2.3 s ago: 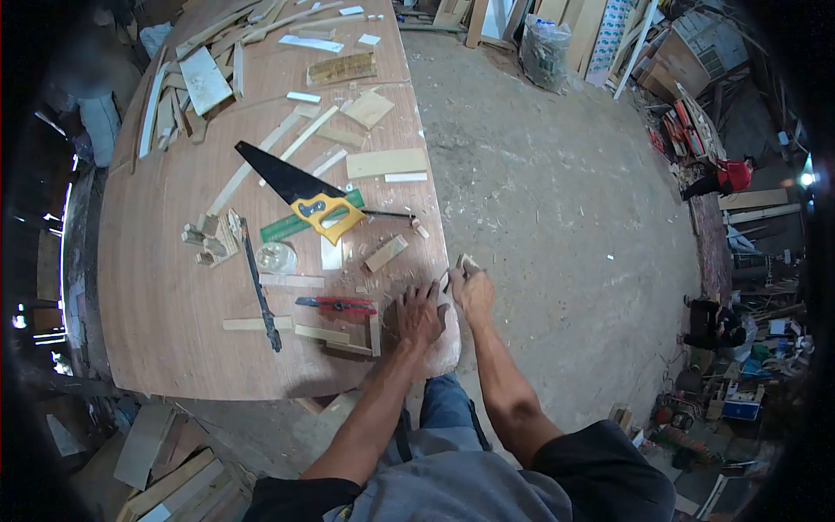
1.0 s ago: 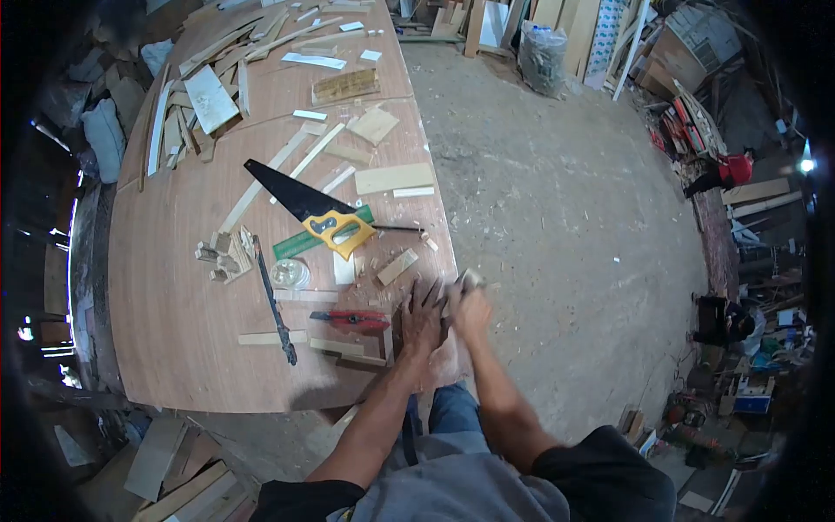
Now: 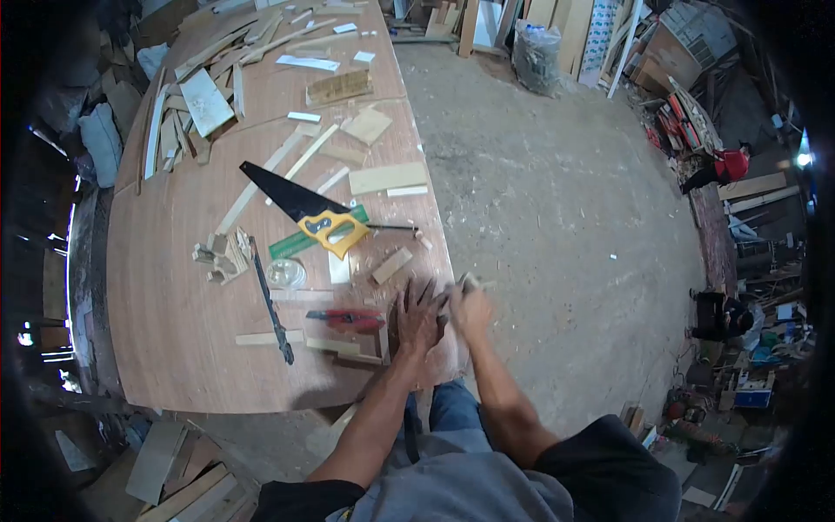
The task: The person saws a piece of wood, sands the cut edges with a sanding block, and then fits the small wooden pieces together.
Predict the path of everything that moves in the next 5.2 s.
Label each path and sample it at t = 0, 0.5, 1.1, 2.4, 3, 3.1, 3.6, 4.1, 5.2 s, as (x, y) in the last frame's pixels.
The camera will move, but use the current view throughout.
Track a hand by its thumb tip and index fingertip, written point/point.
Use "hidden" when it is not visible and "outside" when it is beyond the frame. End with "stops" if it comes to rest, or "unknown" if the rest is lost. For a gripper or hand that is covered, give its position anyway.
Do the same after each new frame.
wooden sanding block: (466, 286) (469, 296) (470, 294) (471, 282) (462, 290) (471, 277) (471, 284) (501, 280) (478, 276)
right hand: (456, 284)/(466, 290) (457, 294)/(466, 296) (457, 295)/(469, 290) (452, 285)/(465, 284) (449, 284)/(462, 284) (454, 277)/(467, 278) (456, 284)/(468, 286) (493, 279)/(502, 278) (470, 270)/(477, 274)

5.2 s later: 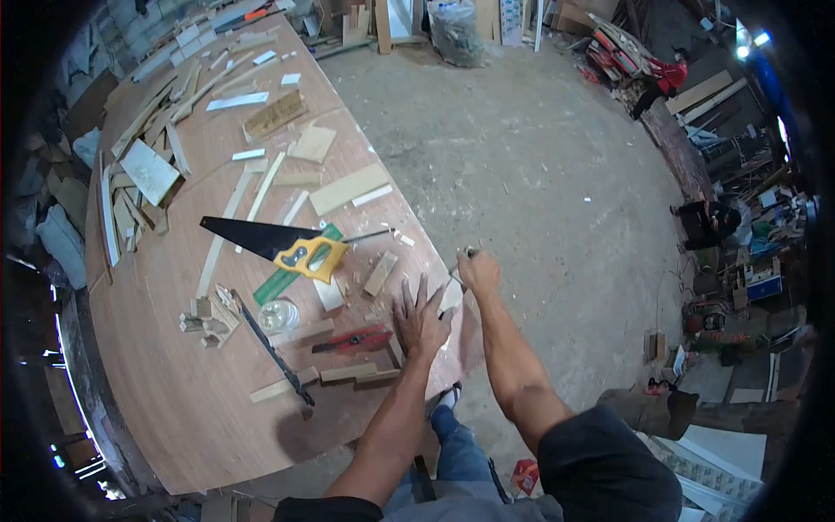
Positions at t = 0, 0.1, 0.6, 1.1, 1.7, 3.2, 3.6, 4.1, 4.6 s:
wooden sanding block: (468, 257) (466, 268) (466, 267) (479, 262) (463, 267) (469, 272) (474, 297) (466, 283) (462, 279)
right hand: (458, 253)/(466, 255) (458, 269)/(464, 271) (458, 268)/(468, 269) (471, 265)/(475, 265) (447, 276)/(458, 276) (456, 275)/(466, 275) (461, 298)/(474, 292) (449, 286)/(462, 286) (447, 282)/(457, 283)

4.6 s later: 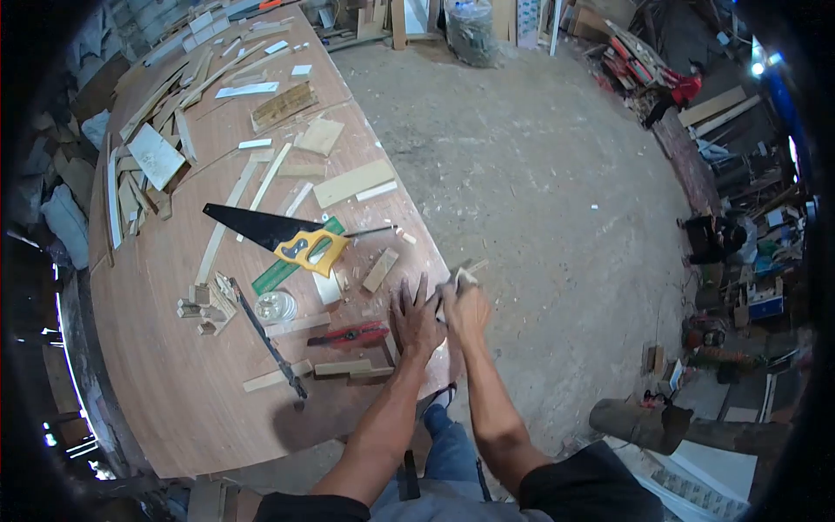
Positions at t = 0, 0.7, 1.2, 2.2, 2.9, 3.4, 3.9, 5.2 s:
wooden sanding block: (462, 281) (472, 283) (473, 285) (475, 271) (473, 294) (462, 304) (462, 304) hidden
pale rectangular wood piece: (440, 307) (446, 304) (446, 300) (451, 298) (413, 294) (368, 398) (456, 370) (463, 394)
small white square wood piece: hidden hidden hidden hidden (434, 345) (442, 354) (455, 368) (455, 402)
left hand: (447, 315)/(438, 290) (449, 314)/(442, 285) (443, 319)/(439, 290) (450, 314)/(444, 287) (409, 303)/(401, 295) (377, 405)/(353, 387) (457, 379)/(417, 356) (484, 404)/(432, 401)
right hand: (446, 283)/(457, 285) (461, 279)/(470, 278) (459, 284)/(470, 281) (467, 269)/(475, 269) (468, 296)/(479, 274) (433, 346)/(431, 326) (475, 369)/(452, 352) (485, 394)/(456, 362)

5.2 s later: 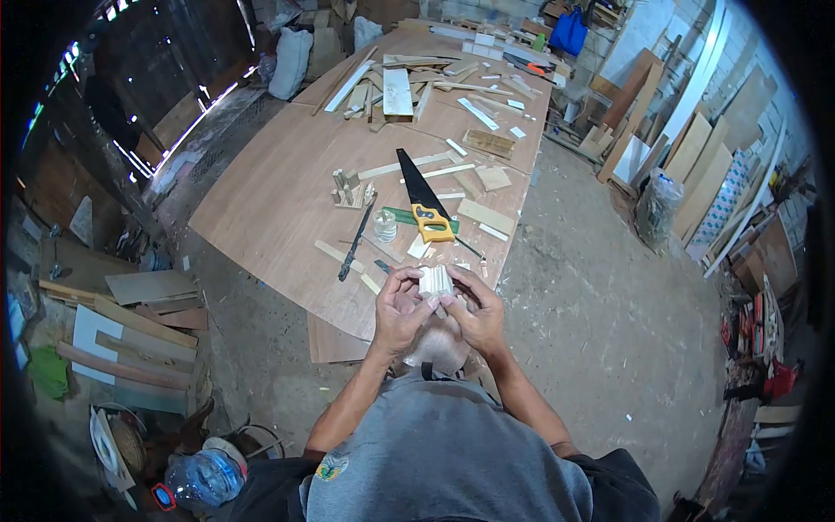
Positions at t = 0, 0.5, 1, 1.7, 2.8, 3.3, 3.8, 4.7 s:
pale rectangular wood piece: (434, 286) (437, 282) (434, 284) (431, 276) (442, 260) (420, 262) (420, 265) (418, 275)
small white square wood piece: (429, 279) (431, 276) (427, 278) (423, 272) (433, 255) (407, 256) (408, 259) (406, 268)
left hand: (437, 302)/(422, 272) (437, 298)/(422, 266) (433, 301)/(417, 262) (432, 295)/(413, 257) (444, 276)/(424, 241) (411, 272)/(402, 240) (417, 277)/(403, 246) (416, 281)/(402, 252)
right hand: (442, 301)/(447, 269) (442, 295)/(448, 264) (442, 299)/(445, 269) (440, 291)/(439, 260) (450, 273)/(449, 240) (427, 273)/(423, 242) (425, 274)/(422, 245) (425, 277)/(418, 250)

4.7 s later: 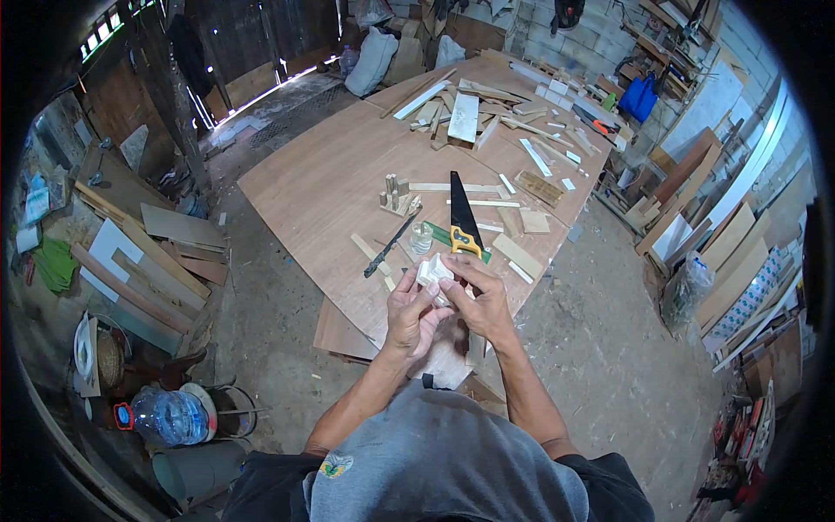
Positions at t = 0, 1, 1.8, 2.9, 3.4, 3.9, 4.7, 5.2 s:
pale rectangular wood piece: (438, 282) (450, 284) (448, 297) (435, 302) (443, 307) (452, 314) (472, 322) (473, 331)
small white square wood piece: (429, 273) (440, 273) (440, 286) (426, 290) (435, 295) (442, 305) (460, 312) (461, 317)
left hand: (434, 286)/(430, 258) (438, 285)/(424, 271) (433, 312)/(418, 267) (433, 296)/(425, 279) (443, 299)/(434, 283) (451, 309)/(442, 294) (468, 318)/(457, 302) (468, 322)/(464, 307)
right hand: (444, 285)/(444, 259) (446, 294)/(443, 261) (449, 312)/(443, 276) (429, 310)/(439, 279) (438, 316)/(451, 285) (449, 326)/(461, 294) (480, 329)/(479, 301) (481, 319)/(473, 305)

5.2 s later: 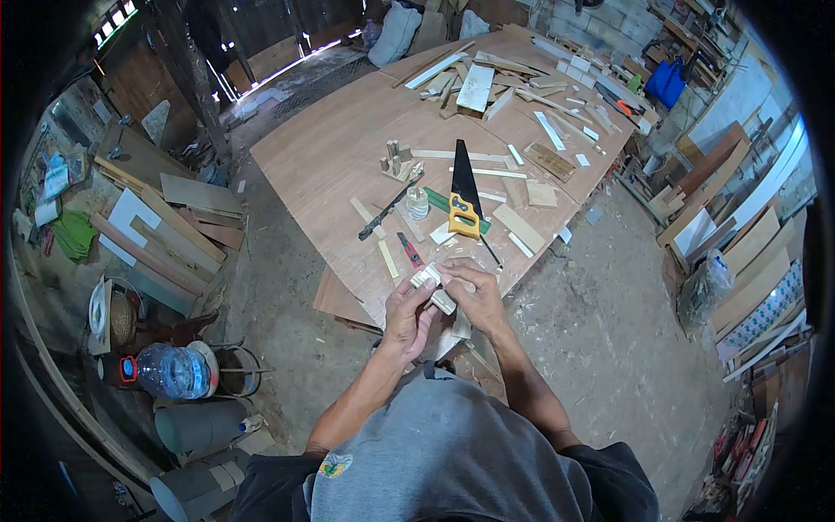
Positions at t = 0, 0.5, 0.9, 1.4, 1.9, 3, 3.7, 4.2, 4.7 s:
wooden sanding block: (462, 325) (462, 325) (462, 325) hidden hidden (464, 301) (456, 229) (435, 253) (432, 242)
pale rectangular wood piece: (437, 294) (431, 298) (432, 300) (433, 305) (409, 295) (370, 295) (425, 279) (418, 293) (414, 292)
small white square wood piece: (425, 278) (424, 285) (426, 285) (429, 289) (450, 288) (416, 308) hidden hidden hidden
left hand: (430, 283)/(431, 268) (435, 297)/(424, 273) (434, 295)/(424, 274) (431, 302)/(429, 278) (406, 291)/(411, 279) (376, 289)/(376, 281) (431, 282)/(438, 261) (433, 274)/(442, 248) (427, 279)/(437, 245)
right hand: (446, 281)/(438, 266) (446, 297)/(440, 280) (442, 296)/(437, 277) (437, 308)/(439, 289) (446, 302)/(455, 286) (452, 308)/(479, 297) (445, 234)/(467, 224) (421, 260)/(440, 239) (418, 253)/(437, 233)

